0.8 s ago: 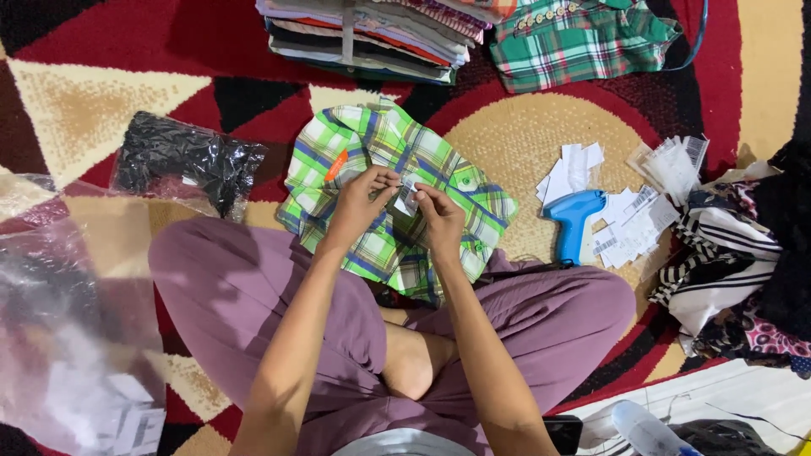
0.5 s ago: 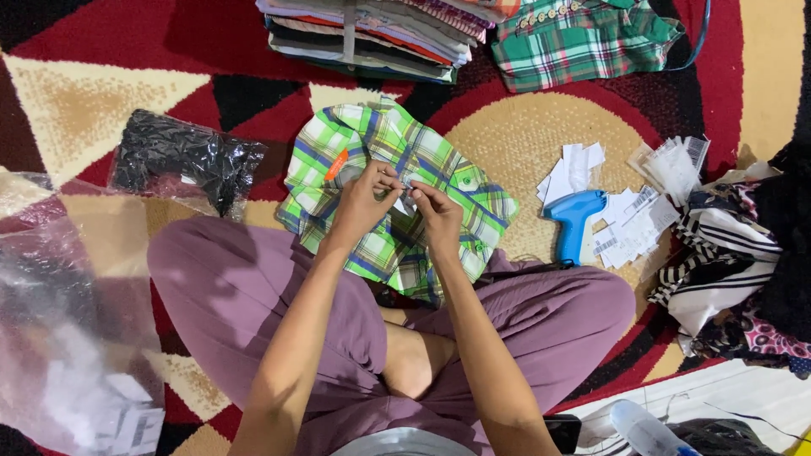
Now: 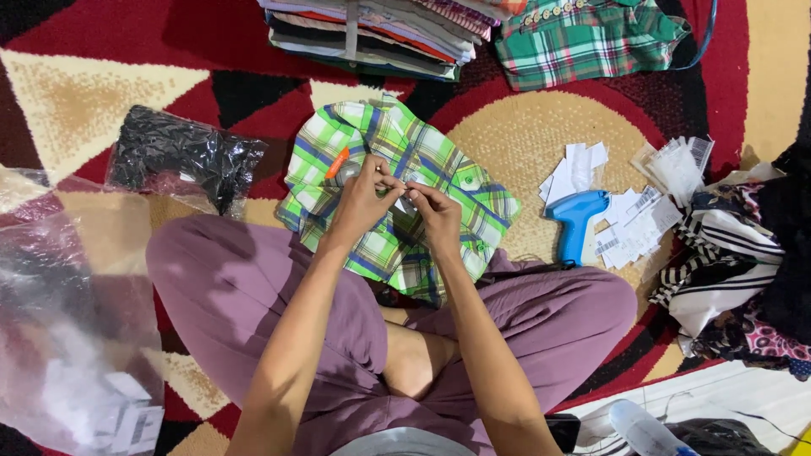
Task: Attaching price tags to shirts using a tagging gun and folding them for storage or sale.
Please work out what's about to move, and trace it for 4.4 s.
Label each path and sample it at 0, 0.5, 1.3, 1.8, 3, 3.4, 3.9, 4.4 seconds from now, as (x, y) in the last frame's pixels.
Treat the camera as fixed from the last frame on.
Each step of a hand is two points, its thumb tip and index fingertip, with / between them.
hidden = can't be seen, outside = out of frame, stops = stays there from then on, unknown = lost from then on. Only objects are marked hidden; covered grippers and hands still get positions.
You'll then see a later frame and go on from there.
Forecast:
white barcode price tag: (404, 204) hidden hidden (403, 190) (425, 208) stops
left hand: (401, 192)/(388, 175) (396, 195)/(384, 180) (398, 193)/(378, 184) (384, 182)/(391, 178) (401, 204)/(403, 172) (305, 178)/(289, 160) (345, 154)/(353, 139) (338, 131)/(352, 116)
right hand: (413, 189)/(410, 179) (408, 191)/(407, 188) (403, 190)/(404, 191) (416, 187)/(428, 173) (444, 220)/(451, 207) (454, 230)/(461, 214) (450, 256)/(449, 236) (443, 256)/(448, 234)

